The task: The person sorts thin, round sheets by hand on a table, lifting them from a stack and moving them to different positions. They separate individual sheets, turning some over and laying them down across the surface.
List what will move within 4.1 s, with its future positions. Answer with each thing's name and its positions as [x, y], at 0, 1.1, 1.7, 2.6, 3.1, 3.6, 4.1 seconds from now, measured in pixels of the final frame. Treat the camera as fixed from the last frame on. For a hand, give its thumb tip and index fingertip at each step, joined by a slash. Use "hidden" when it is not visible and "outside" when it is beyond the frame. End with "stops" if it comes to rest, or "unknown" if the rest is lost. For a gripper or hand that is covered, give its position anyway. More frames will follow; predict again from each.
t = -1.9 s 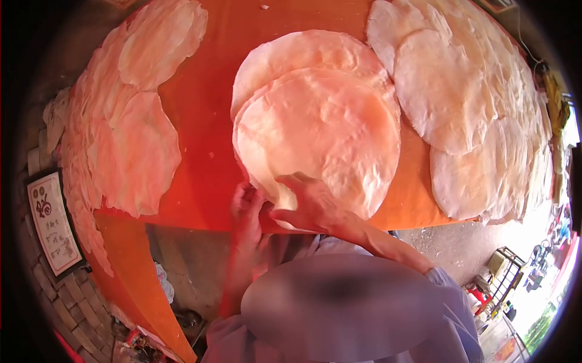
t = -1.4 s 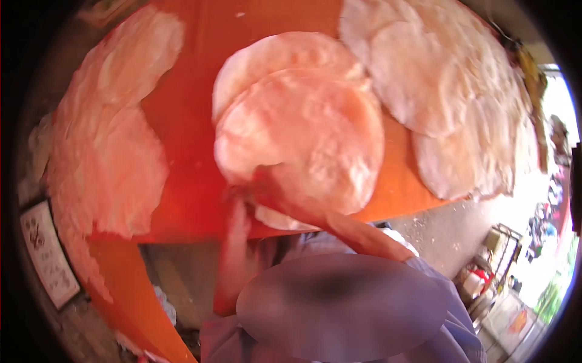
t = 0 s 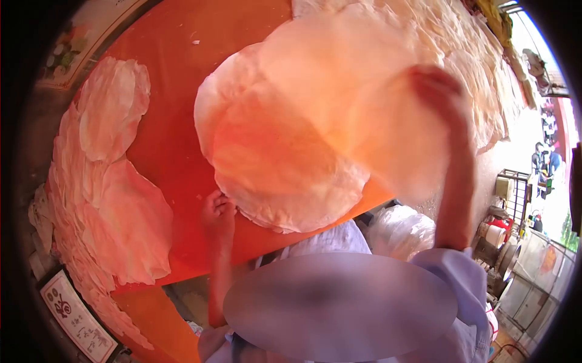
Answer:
thin round pale sheet: [359, 102] [404, 86] stops
thin round pale sheet: [284, 163] [272, 163] outside outside stops
thin round pale sheet: hidden hidden [252, 167] [285, 48] outside stops
thin round pale sheet: [232, 82] [232, 82] [232, 82] [232, 82] [272, 108] stops
left hand: [230, 198]/[225, 193] [221, 203]/[220, 194] [207, 207]/[202, 195] [220, 146]/[205, 136] [204, 140]/[210, 138] [218, 124]/[219, 120] [215, 135]/[215, 130]
right hand: [419, 85]/[410, 77] [312, 158]/[298, 153] outside outside [373, 48]/[364, 47] [234, 126]/[237, 115] [246, 98]/[253, 106]

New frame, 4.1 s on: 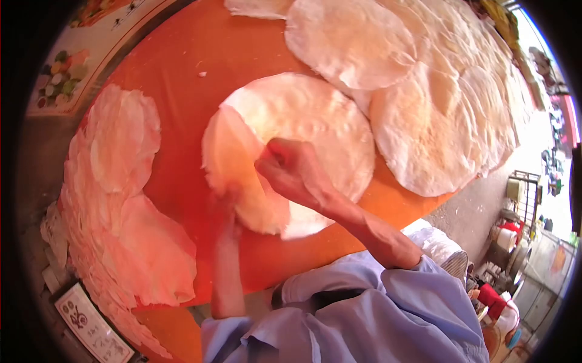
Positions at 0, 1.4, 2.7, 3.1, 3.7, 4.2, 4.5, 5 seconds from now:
thin round pale sheet: [289, 154] [322, 151] [387, 153] stops
thin round pale sheet: hidden [238, 201] [315, 104] [326, 107] stops
thin round pale sheet: hidden hidden [226, 206] [212, 235] [207, 222] [216, 203] [297, 61] [298, 52]
thin round pale sheet: hidden hidden hidden hidden hidden [194, 232] [213, 207] [212, 201]
left hand: [235, 185]/[234, 178] [198, 246]/[196, 236] [192, 258]/[189, 248] [169, 244]/[169, 240] [198, 241]/[197, 231] [188, 261]/[186, 247] [197, 266]/[193, 257] [195, 242]/[194, 230]
right hand: [266, 162]/[273, 168] [402, 148]/[394, 152] [388, 54]/[383, 53] [206, 163]/[206, 155] [206, 246]/[214, 252] [231, 151]/[229, 152] [358, 4]/[361, 6] [206, 257]/[208, 229]

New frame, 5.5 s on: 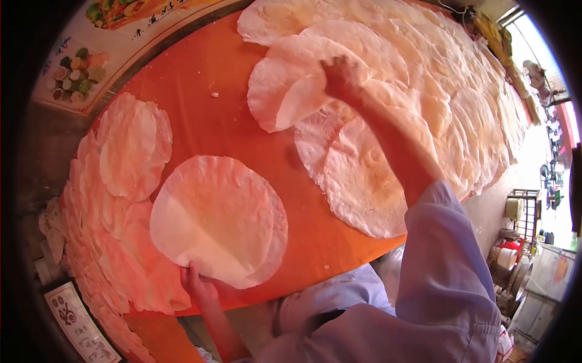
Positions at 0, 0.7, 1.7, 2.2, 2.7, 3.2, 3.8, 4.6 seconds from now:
thin round pale sheet: [216, 221] [238, 189] [356, 156] hidden hidden hidden hidden hidden
thin round pale sheet: hidden hidden [235, 135] [340, 158] stops
stack of thin round sheets: [147, 259] [147, 259] [147, 259] [147, 259] [147, 259] [146, 262] [162, 257] [181, 257]
thin round pale sheet: [132, 150] [132, 150] [132, 150] [132, 150] [132, 150] [132, 150] [132, 150] [151, 140]
left hand: [191, 264]/[186, 251] [266, 237]/[265, 233] [268, 97]/[274, 87] [348, 242]/[348, 228] [215, 279]/[205, 270] [175, 300]/[168, 293] [193, 303]/[178, 293] [182, 293]/[170, 288]
right hand: [329, 82]/[325, 65] [275, 224]/[267, 206] [415, 171]/[420, 154] [387, 162]/[396, 136] [293, 205]/[292, 180] [163, 237]/[170, 234] [152, 181]/[159, 173] [165, 139]/[170, 137]

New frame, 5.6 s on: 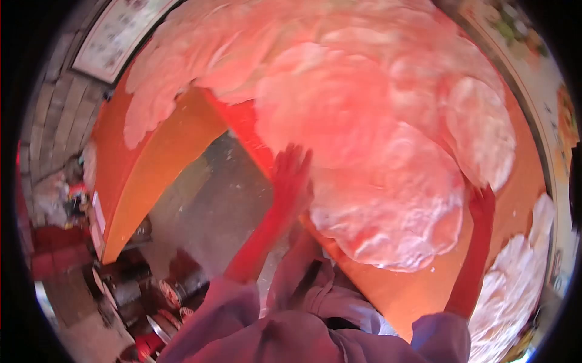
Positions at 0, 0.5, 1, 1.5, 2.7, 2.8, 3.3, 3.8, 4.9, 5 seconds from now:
thin round pale sheet: [323, 104] [343, 134] [346, 120] [363, 157] [454, 146] [438, 164] [433, 166] stops
thin round pale sheet: hidden hidden hidden hidden [324, 117] [324, 117] [338, 114] [279, 115] [345, 79] [373, 86]
left hand: [308, 173]/[309, 156] [322, 203]/[318, 199] [306, 232]/[298, 216] [281, 202]/[289, 197] [289, 148]/[292, 136] [284, 146]/[292, 139] [301, 148]/[301, 139] [217, 118]/[233, 114] outside [337, 29]/[361, 32]
right hand: [481, 188]/[480, 184] [377, 177]/[385, 165] [392, 144]/[394, 119] [413, 201]/[413, 188] [497, 213]/[497, 207] [469, 221]/[469, 217] [322, 165]/[338, 152] [292, 93]/[295, 98] [403, 202]/[381, 192] [438, 229]/[416, 207]

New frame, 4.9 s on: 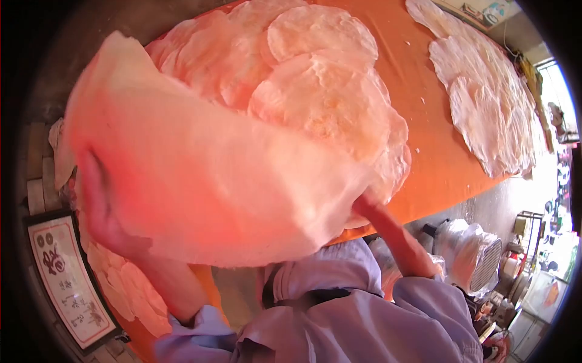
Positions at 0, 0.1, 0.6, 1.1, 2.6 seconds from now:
thin round pale sheet: [320, 104] [320, 104] [320, 104] [357, 106] [380, 117]
thin round pale sheet: [209, 172] [226, 144] [288, 142] [293, 138] [293, 138]
left hand: [97, 162]/[109, 127] [164, 167]/[174, 146] [249, 198]/[252, 193] [242, 205]/[237, 201] [233, 192]/[225, 187]
right hand: [338, 162]/[320, 175] [378, 140]/[349, 150] [347, 132]/[348, 135] [386, 106]/[393, 103] [368, 44]/[374, 49]

